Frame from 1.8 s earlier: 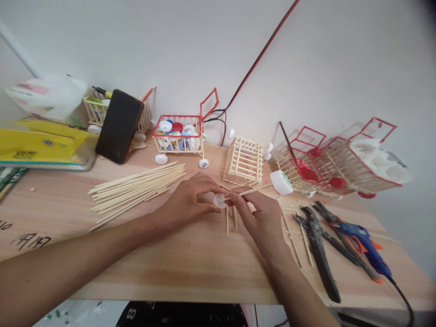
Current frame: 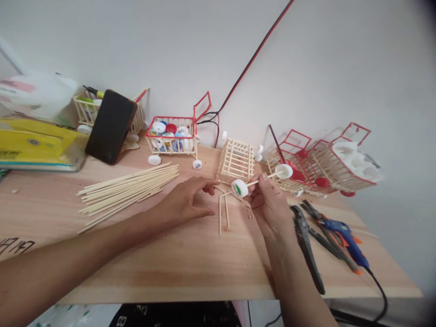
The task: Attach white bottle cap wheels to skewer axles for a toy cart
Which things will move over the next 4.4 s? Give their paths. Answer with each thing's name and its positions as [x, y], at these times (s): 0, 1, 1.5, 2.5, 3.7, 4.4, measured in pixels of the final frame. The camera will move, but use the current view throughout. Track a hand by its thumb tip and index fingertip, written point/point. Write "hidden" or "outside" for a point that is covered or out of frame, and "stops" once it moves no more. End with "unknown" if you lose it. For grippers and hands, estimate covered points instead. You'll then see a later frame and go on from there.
skewer axle with two bottle cap wheels: [261, 180] [258, 183] [250, 196] [248, 195] [232, 205] [226, 211]
left hand: [213, 211]/[221, 184] [202, 178]/[205, 170] [238, 196]/[235, 202] [261, 206]/[247, 205] [236, 209]/[236, 208] [240, 207]/[225, 199]
right hand: [261, 174]/[252, 183] [248, 180]/[240, 179] [245, 193]/[238, 177] [246, 190]/[239, 174] [259, 186]/[249, 175] [272, 182]/[265, 169]

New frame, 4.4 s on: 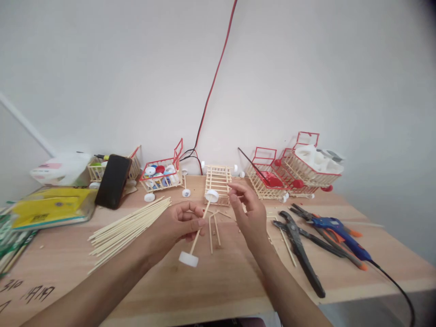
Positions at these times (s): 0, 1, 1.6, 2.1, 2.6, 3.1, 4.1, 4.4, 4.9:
skewer axle with two bottle cap wheels: [201, 226] [208, 207] [207, 206] [203, 209] [206, 208] [203, 203] [202, 201] [196, 203] [195, 205]
left hand: [209, 220]/[202, 217] [201, 209]/[201, 210] [211, 205]/[209, 209] [207, 209]/[203, 212] [208, 211]/[208, 211] [202, 205]/[204, 206] [201, 205]/[202, 207] [196, 208]/[197, 209] [196, 210]/[195, 211]
right hand: [232, 196]/[227, 187] [211, 211]/[208, 213] [207, 212]/[207, 218] [204, 214]/[200, 216] [219, 200]/[214, 204] [203, 224]/[200, 204] [205, 218]/[203, 201] [234, 195]/[227, 189] [335, 230]/[337, 229]

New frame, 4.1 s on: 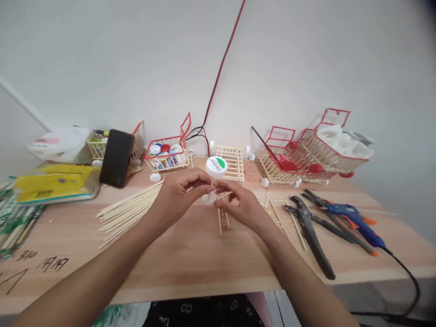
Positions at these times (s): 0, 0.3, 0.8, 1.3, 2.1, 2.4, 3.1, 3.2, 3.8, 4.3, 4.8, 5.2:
skewer axle with two bottle cap wheels: [213, 183] [207, 184] [205, 186] [205, 187] [205, 187] [186, 187] [178, 188] [180, 189] stops
blue hot glue gun: [352, 215] [352, 215] [352, 215] [351, 216] [430, 206] [228, 185] [188, 197] [187, 198] [184, 202] stops
left hand: [214, 187]/[214, 188] [207, 189]/[208, 190] [207, 191]/[206, 193] [207, 192]/[205, 194] [204, 192]/[206, 194] [187, 191]/[190, 192] [179, 191]/[182, 192] [180, 192]/[183, 193] [182, 194]/[185, 196] stops
right hand: [215, 200]/[212, 182] [250, 176]/[241, 170] [352, 217]/[353, 215] [353, 221]/[365, 230] [385, 207]/[378, 201] [253, 191]/[249, 184] [219, 211]/[228, 226] [219, 211]/[227, 225] [217, 213]/[222, 225] [217, 215]/[222, 224] [218, 214]/[221, 220] [219, 214]/[227, 224]

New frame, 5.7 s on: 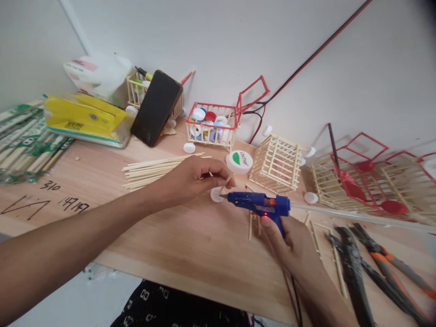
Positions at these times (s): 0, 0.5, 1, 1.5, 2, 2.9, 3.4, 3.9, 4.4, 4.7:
skewer axle with two bottle cap wheels: [228, 179] [228, 182] [231, 185] [231, 183] [230, 182] [230, 184] stops
left hand: [226, 181]/[233, 187] [229, 184]/[233, 190] [230, 188]/[236, 195] [228, 186]/[235, 193] [228, 185]/[235, 192] [227, 188]/[234, 194] stops

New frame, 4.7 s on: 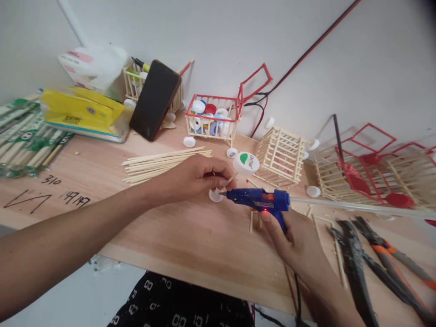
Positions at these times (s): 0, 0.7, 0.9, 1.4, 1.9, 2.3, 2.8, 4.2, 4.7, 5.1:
blue hot glue gun: [264, 202] [267, 202] [267, 202] [268, 202] [271, 202] [266, 203] [264, 204] outside outside outside
left hand: [227, 183]/[234, 190] [225, 182]/[234, 189] [224, 182]/[233, 189] [225, 181]/[233, 189] [225, 181]/[233, 188] [225, 181]/[233, 189] [226, 182]/[231, 190] [230, 180]/[226, 185] [233, 184]/[232, 186] [233, 184]/[232, 185]
right hand: [263, 214]/[269, 228] [269, 216]/[270, 230] [267, 215]/[270, 230] [266, 215]/[271, 229] [271, 215]/[270, 227] [265, 217]/[268, 229] [263, 216]/[267, 228] outside outside unknown

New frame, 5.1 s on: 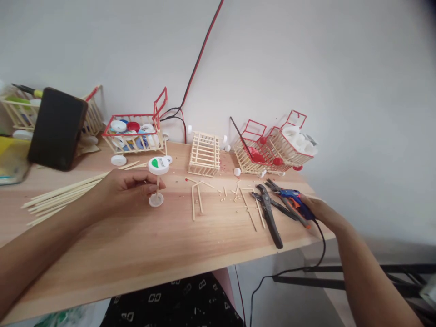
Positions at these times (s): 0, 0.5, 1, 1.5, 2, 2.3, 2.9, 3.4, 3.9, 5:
skewer axle with two bottle cap wheels: [157, 183] [156, 185] [157, 186] [164, 184] [172, 177] [172, 179] [170, 179] [179, 170] [175, 175] [175, 175]
left hand: [158, 187]/[161, 189] [158, 188]/[161, 191] [157, 190]/[160, 192] [154, 213]/[155, 198] [157, 201]/[156, 196] [160, 202]/[160, 196] [160, 201]/[162, 196] [166, 200]/[171, 191] [168, 203]/[169, 194] [168, 204]/[170, 195]

